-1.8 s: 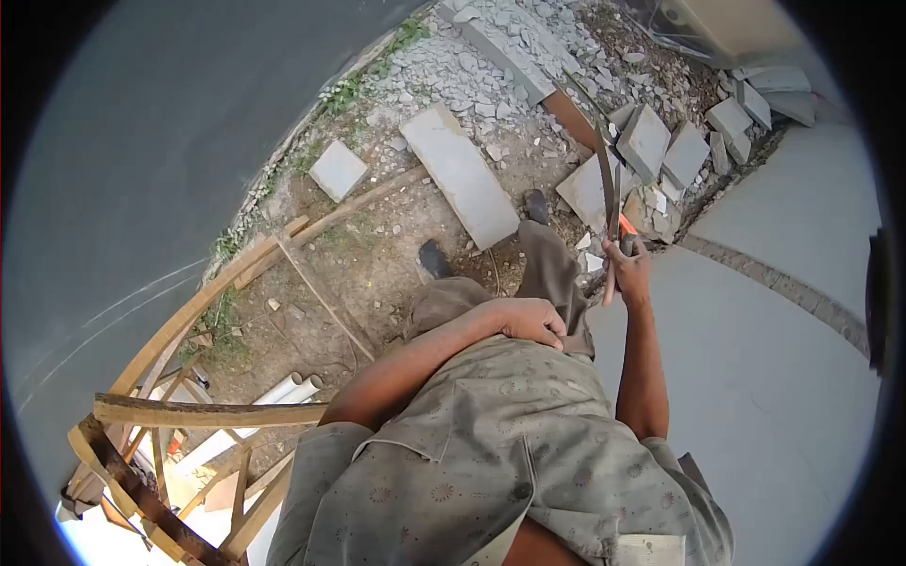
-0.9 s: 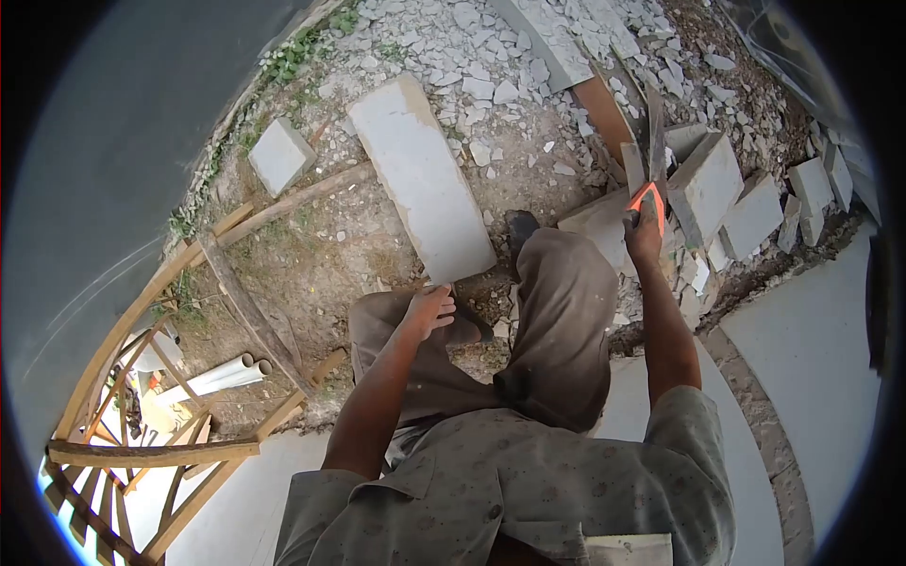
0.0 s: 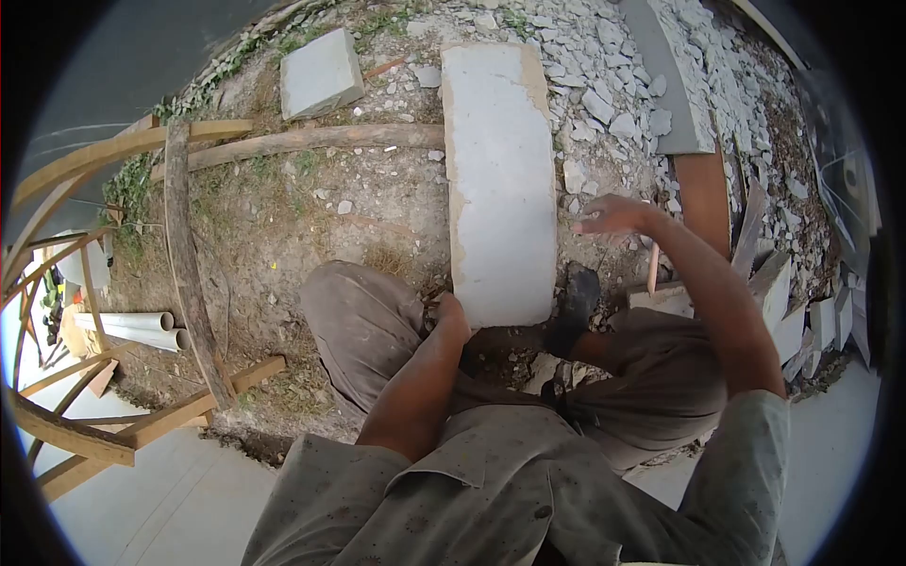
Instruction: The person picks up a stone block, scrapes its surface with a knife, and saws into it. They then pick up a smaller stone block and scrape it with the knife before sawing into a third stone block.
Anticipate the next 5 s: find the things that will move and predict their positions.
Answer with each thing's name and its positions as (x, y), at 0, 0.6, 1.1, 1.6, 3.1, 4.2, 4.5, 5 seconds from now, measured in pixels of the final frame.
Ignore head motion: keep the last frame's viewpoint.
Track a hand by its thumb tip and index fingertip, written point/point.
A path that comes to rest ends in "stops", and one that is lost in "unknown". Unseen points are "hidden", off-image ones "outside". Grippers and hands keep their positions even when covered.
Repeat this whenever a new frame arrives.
long grey stone block: (500, 184) (465, 107) (476, 75) (415, 38) outside outside outside (440, 6)
knife with pink handle: (654, 258) (654, 258) (654, 258) (654, 258) hidden hidden outside (592, 14)
left hand: (454, 291)/(470, 285) (426, 195)/(338, 155) (456, 136)/(350, 78) unknown
right hand: (574, 229)/(586, 220) (504, 150)/(455, 149) (503, 123)/(448, 122) (616, 169)/(637, 169) unknown

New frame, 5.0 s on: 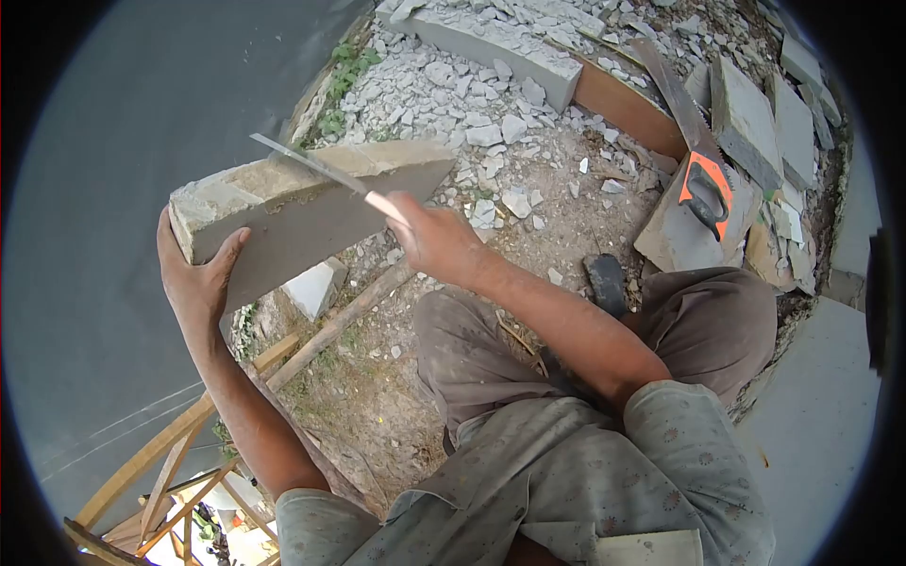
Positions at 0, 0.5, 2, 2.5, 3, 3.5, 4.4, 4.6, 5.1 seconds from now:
long grey stone block: (309, 212) (301, 216) (303, 224) (297, 218) (259, 209) (265, 222) (270, 217) (270, 213) (274, 211)
knife with pink handle: (337, 174) (385, 172) (396, 158) (345, 173) (278, 179) (298, 181) (370, 185) (325, 214) (369, 194)
left hand: (241, 227)/(178, 201) (229, 252)/(172, 229) (214, 286)/(168, 270) (215, 256)/(167, 240) (164, 189)/(159, 213) (167, 212)/(155, 238) (154, 211)/(164, 221) (153, 202)/(161, 213) (155, 200)/(164, 228)
right hand: (399, 223)/(392, 203) (427, 213)/(429, 201) (449, 197)/(443, 180) (411, 212)/(401, 197) (328, 226)/(327, 200) (331, 227)/(334, 208) (386, 221)/(384, 202) (374, 264)/(369, 237) (404, 236)/(404, 216)

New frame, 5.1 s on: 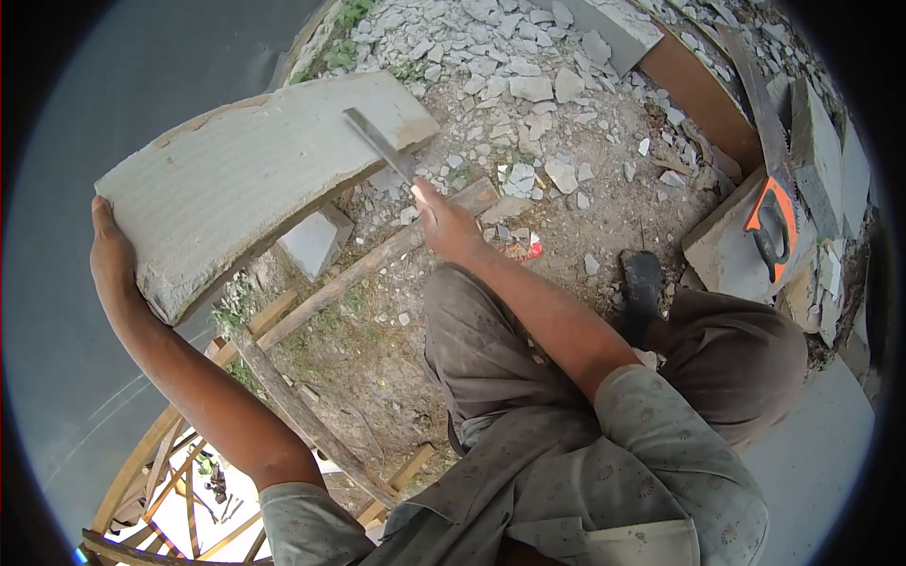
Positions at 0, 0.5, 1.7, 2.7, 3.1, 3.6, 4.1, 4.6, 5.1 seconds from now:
long grey stone block: (262, 177) (304, 249) (300, 242) (194, 154) (192, 157) (192, 149) (197, 144) (202, 134) (193, 137)
knife with pink handle: (386, 153) (414, 150) (365, 125) (149, 107) (109, 55) (190, 56) (179, 50) (225, 11) (173, 25)
left hand: (105, 196)/(127, 216) (193, 333)/(213, 322) (205, 348)/(228, 315) (105, 201)/(137, 190) (111, 199)/(144, 192) (104, 194)/(135, 185) (101, 193)/(133, 183) (100, 186)/(134, 182) (99, 186)/(133, 203)
right hand: (429, 206)/(429, 180) (450, 206)/(450, 180) (405, 192)/(403, 165) (210, 165)/(226, 104) (144, 191)/(175, 141) (232, 108)/(263, 101) (209, 83)/(242, 83) (261, 75)/(283, 71) (215, 98)/(236, 94)

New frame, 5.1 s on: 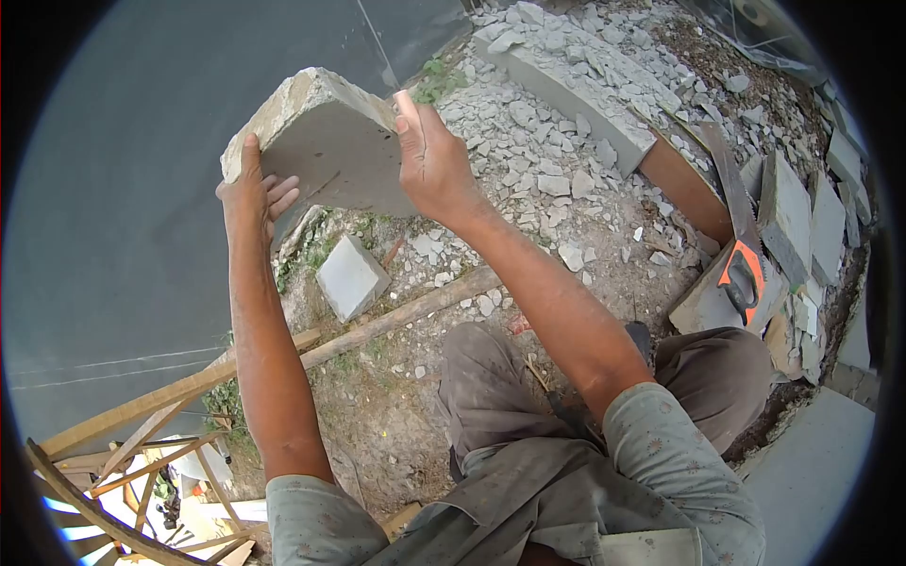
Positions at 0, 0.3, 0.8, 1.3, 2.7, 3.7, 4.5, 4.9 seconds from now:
long grey stone block: (328, 146) (330, 145) (352, 149) (358, 146) (345, 131) (353, 119) (381, 117) (380, 118)
knife with pink handle: (386, 64) (382, 96) (426, 93) (417, 69) (412, 70) (409, 86) (417, 63) (423, 102)
left hand: (254, 135)/(250, 174) (294, 127)/(222, 116) (352, 138)/(289, 90) (353, 138)/(290, 90) (311, 100)/(269, 78) (349, 102)/(289, 69) (374, 107)/(309, 69) (373, 106)/(308, 68)
right hand: (405, 121)/(399, 126) (408, 141)/(410, 143) (425, 137)/(428, 133) (426, 126)/(428, 139) (427, 109)/(427, 114) (430, 126)/(432, 120) (444, 108)/(444, 112) (437, 131)/(443, 143)

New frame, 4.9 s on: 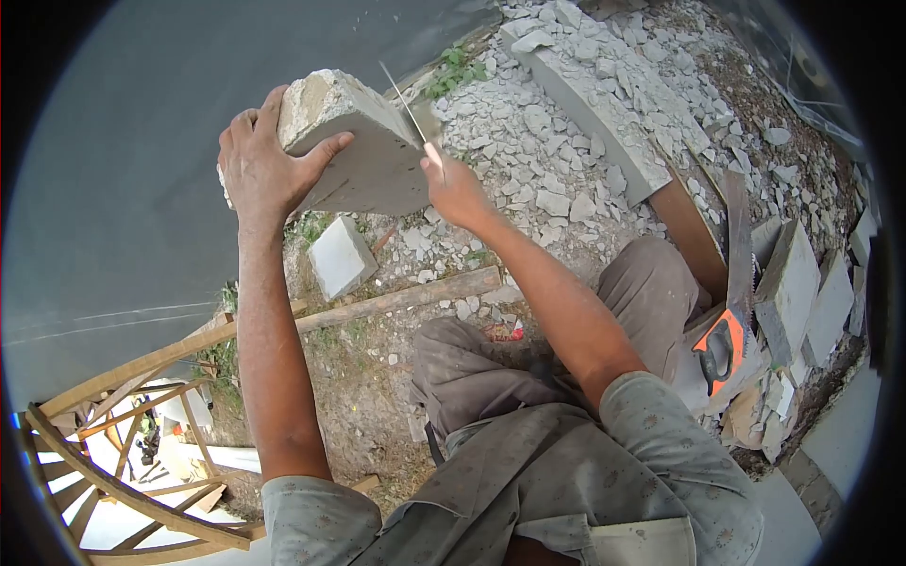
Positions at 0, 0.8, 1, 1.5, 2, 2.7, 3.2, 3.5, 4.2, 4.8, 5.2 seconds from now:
knife with pink handle: (413, 120) (435, 121) (432, 88) (422, 101) (445, 103) (435, 85) (431, 76) (436, 85) (437, 84) (417, 114) (415, 110)
left hand: (346, 139)/(283, 91) (346, 135)/(284, 85) (347, 135)/(285, 87) (342, 134)/(282, 87) (331, 130)/(275, 85) (330, 122)/(272, 80) (330, 120)/(272, 79) (332, 130)/(274, 88) (332, 126)/(274, 83) stops
right hand: (422, 156)/(430, 165) (444, 163)/(451, 164) (442, 151)/(437, 134) (438, 158)/(435, 146) (438, 162)/(434, 156) (444, 140)/(438, 145) (438, 132)/(434, 137) (440, 139)/(433, 143) (443, 137)/(436, 146) (437, 138)/(432, 146) (432, 141)/(429, 147)

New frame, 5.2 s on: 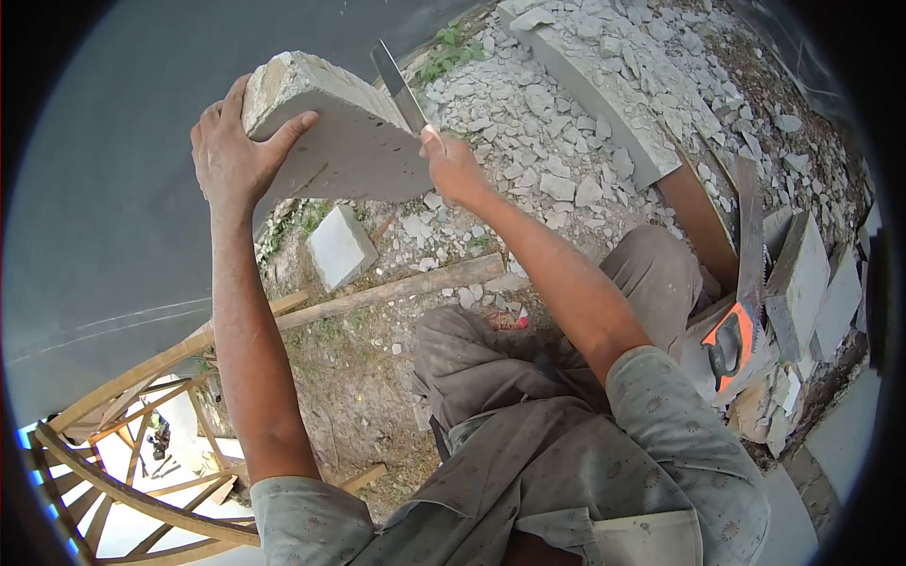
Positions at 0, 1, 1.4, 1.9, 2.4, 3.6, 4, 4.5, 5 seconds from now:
long grey stone block: (337, 133) (339, 136) (338, 135) (350, 144) (337, 152) (339, 158) (346, 148) (335, 136) (335, 132)
knife with pink handle: (405, 96) (408, 107) (419, 74) (499, 216) (522, 238) stops
hand saw with orange handle: (747, 287) (747, 287) (747, 287) (747, 287) (747, 264) (441, 252) (438, 192) (422, 151) (419, 161)
left hand: (309, 116)/(247, 82) (313, 118)/(250, 75) (316, 120)/(249, 80) (300, 117)/(248, 79) (282, 104)/(234, 75) (293, 119)/(244, 79) (286, 107)/(247, 78) (275, 95)/(241, 68) (271, 88)/(243, 63)
right hand: (426, 128)/(423, 134) (430, 136)/(433, 132) (425, 137)/(426, 131) (496, 233)/(503, 237) (733, 320)/(740, 311) (476, 338)/(474, 300) (467, 281)/(464, 227) (453, 223)/(442, 185) (452, 233)/(443, 190)

